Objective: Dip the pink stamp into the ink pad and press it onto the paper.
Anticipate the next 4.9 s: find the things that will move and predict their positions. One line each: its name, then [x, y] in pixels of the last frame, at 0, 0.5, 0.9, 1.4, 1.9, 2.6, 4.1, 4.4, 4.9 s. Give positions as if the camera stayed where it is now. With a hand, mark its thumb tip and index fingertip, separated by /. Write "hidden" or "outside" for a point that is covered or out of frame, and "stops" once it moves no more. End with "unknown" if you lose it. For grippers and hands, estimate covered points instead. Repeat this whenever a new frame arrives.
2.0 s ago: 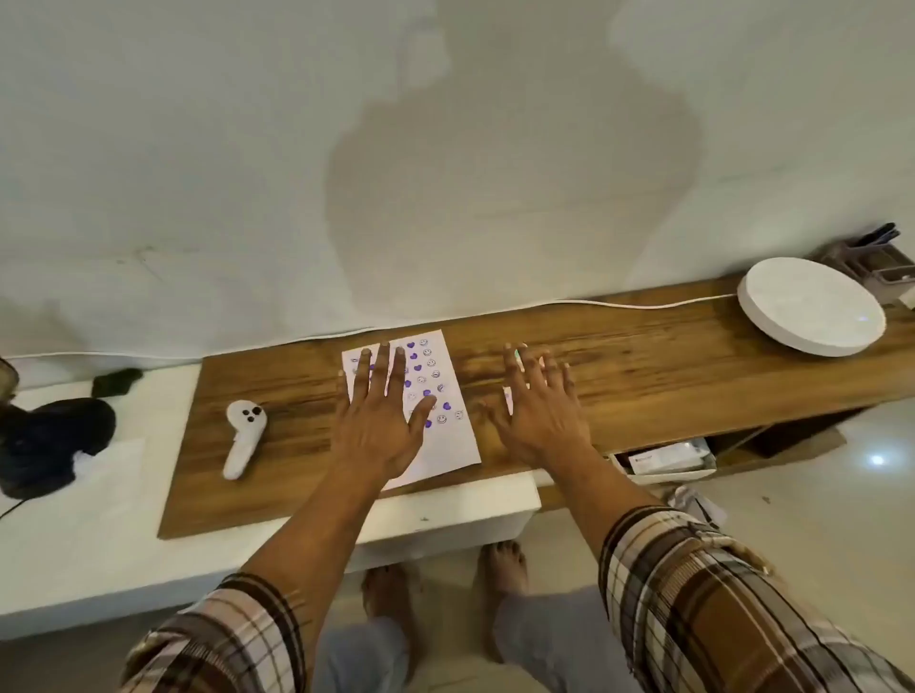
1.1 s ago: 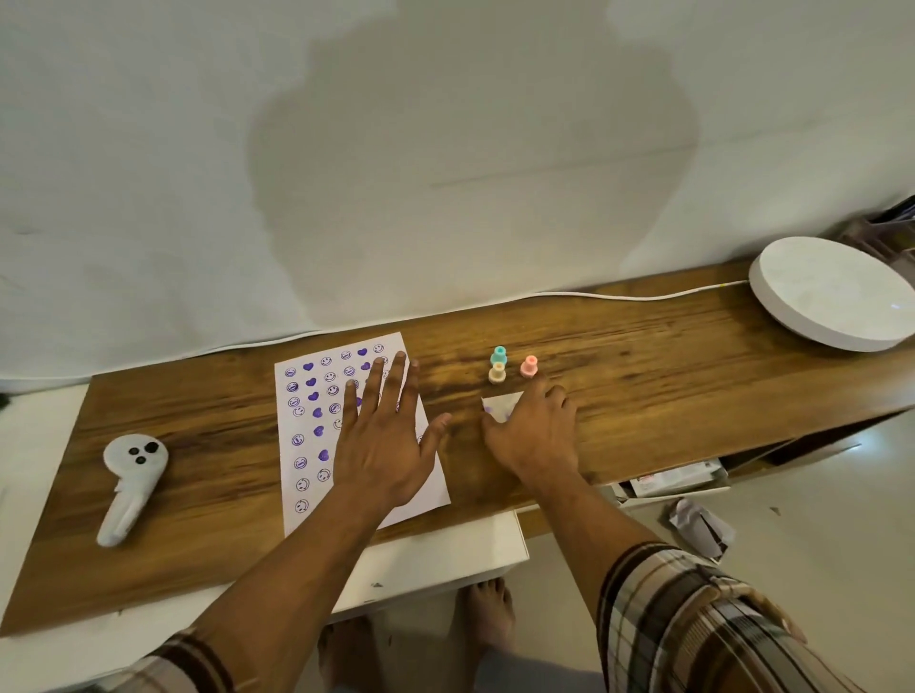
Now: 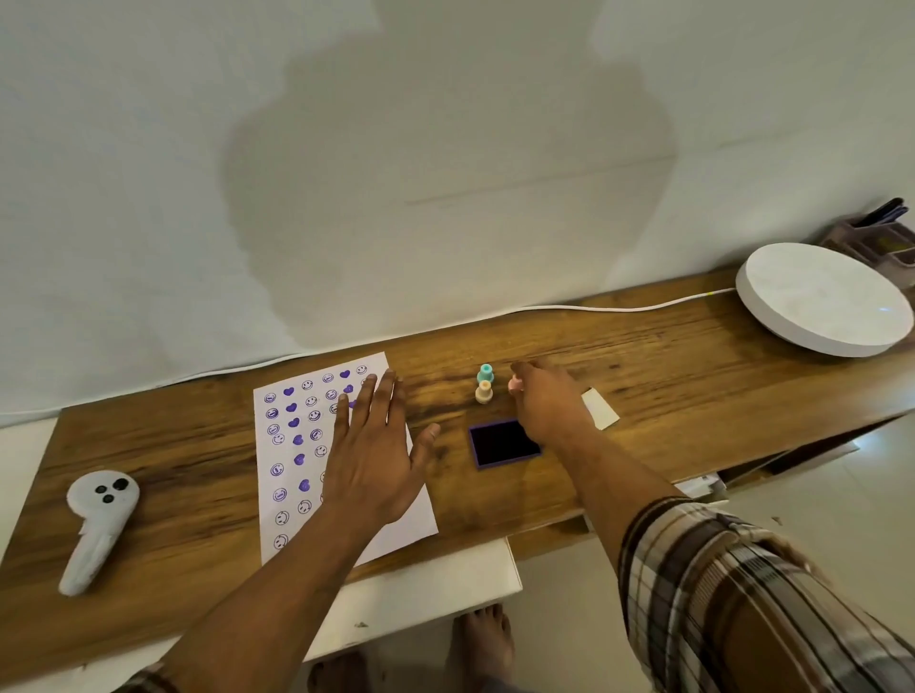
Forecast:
pink stamp: [515, 383] [518, 365] [513, 360] [523, 387] [506, 431] [508, 431] [291, 526] stops
small pink stamp cap: [513, 390] [506, 364] [497, 360] [446, 380] [417, 402] [424, 416] [255, 482] stops
left hand: [428, 422]/[396, 377] [476, 399]/[465, 346] [497, 376]/[492, 339] [453, 387]/[441, 370] [422, 408]/[410, 390] [434, 423]/[425, 402] [271, 493]/[263, 478] stops
right hand: [520, 397]/[516, 360] [513, 368]/[512, 360] [514, 367]/[502, 355] [521, 395]/[519, 374] [508, 441]/[502, 418] [507, 434]/[506, 414] [295, 522]/[300, 505] [289, 524]/[297, 500] [303, 534]/[301, 504]

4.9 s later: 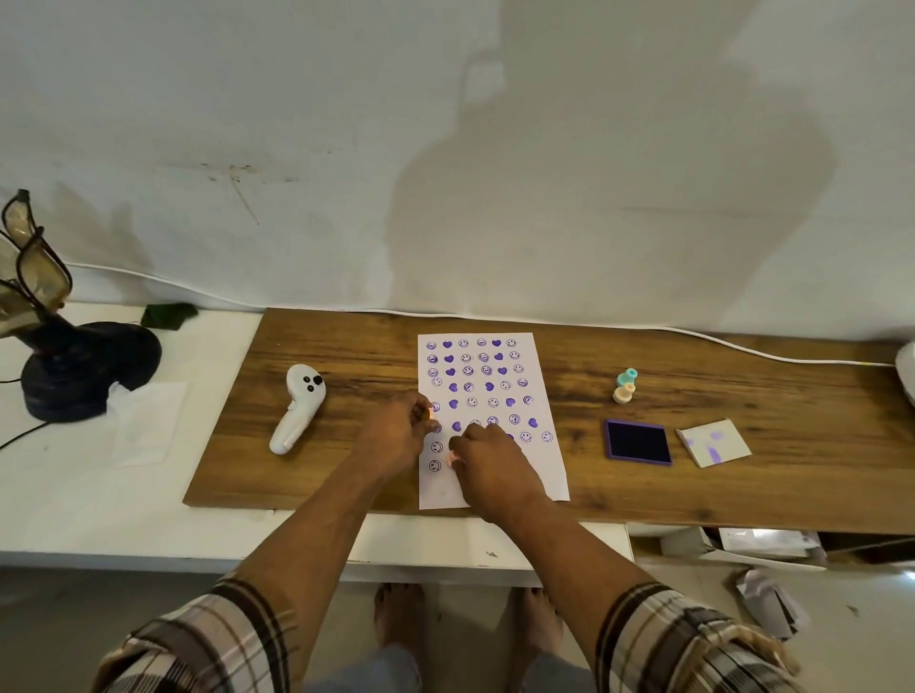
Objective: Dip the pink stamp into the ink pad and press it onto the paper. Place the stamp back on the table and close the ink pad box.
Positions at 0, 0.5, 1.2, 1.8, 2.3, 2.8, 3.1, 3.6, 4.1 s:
pink stamp: [453, 456] [483, 424] [534, 370] [568, 348] [574, 352] [606, 359] [679, 393] [664, 397] [665, 396]
small pink stamp cap: [430, 412] [432, 413] [459, 371] [540, 345] [558, 350] [592, 357] [665, 394] [659, 403] [662, 403]
left hand: [437, 424]/[427, 409] [437, 422]/[428, 408] [472, 384]/[462, 366] [547, 364]/[543, 341] [561, 361]/[555, 342] [580, 365]/[561, 337] [565, 373]/[550, 349] [563, 365]/[549, 346] [627, 427]/[597, 357]
right hand: [455, 465]/[453, 441] [458, 469]/[451, 438] [529, 374]/[529, 364] [565, 356]/[569, 339] [572, 361]/[573, 341] [610, 367]/[610, 351] [671, 397]/[677, 382] [671, 408]/[669, 384] [694, 439]/[745, 402]

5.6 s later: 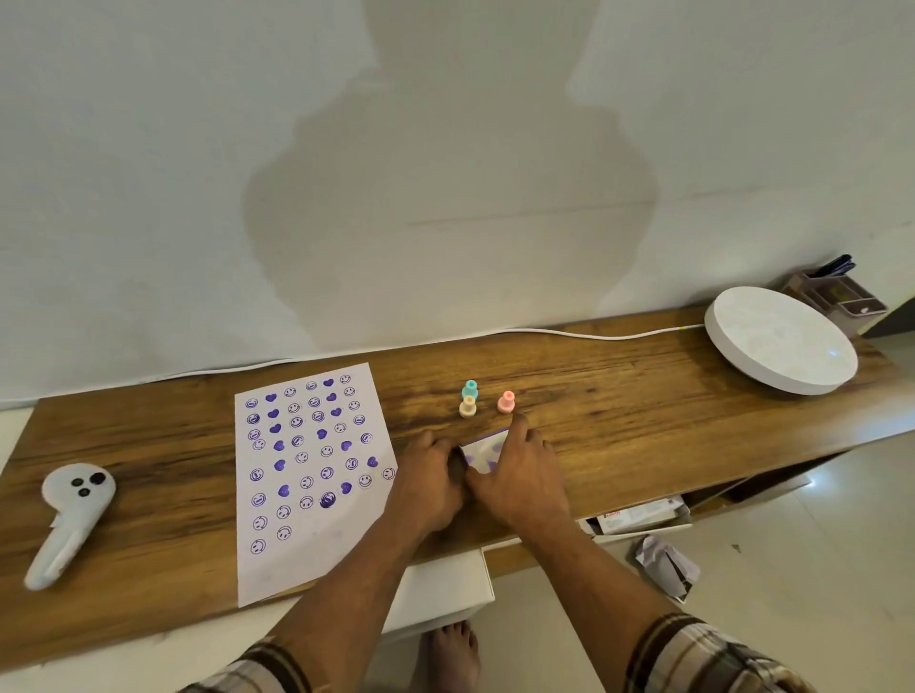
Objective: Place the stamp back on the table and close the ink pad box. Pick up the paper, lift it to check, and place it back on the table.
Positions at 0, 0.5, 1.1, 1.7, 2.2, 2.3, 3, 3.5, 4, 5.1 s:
white paper with purple stamp prints: [315, 476] [315, 476] [309, 471] [298, 474] [297, 437] [284, 417] hidden hidden hidden hidden
left hand: [470, 470]/[461, 437] [467, 472]/[448, 426] [302, 477]/[250, 450] [235, 453]/[241, 463] [236, 420]/[249, 415] [216, 400]/[234, 393] unknown
right hand: [462, 465]/[514, 418] [463, 458]/[517, 412] [365, 469]/[389, 446] [355, 458]/[377, 447] [381, 421]/[372, 426] [383, 406]/[368, 407] unknown

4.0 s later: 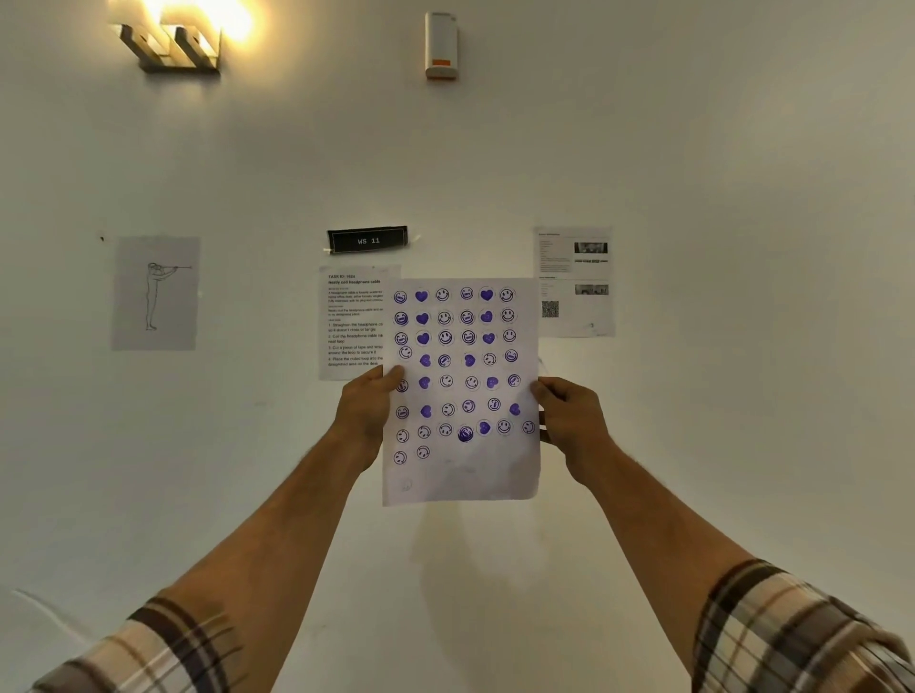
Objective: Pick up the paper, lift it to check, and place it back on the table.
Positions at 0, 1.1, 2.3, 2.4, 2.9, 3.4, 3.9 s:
white paper with purple stamp prints: [460, 390] [460, 467] [481, 672] [477, 681] outside outside outside
left hand: [400, 373]/[408, 363] [405, 457]/[414, 454] outside outside outside outside outside
right hand: [535, 387]/[524, 388] [523, 466]/[513, 467] [533, 674]/[527, 673] [529, 686]/[526, 685] outside outside outside

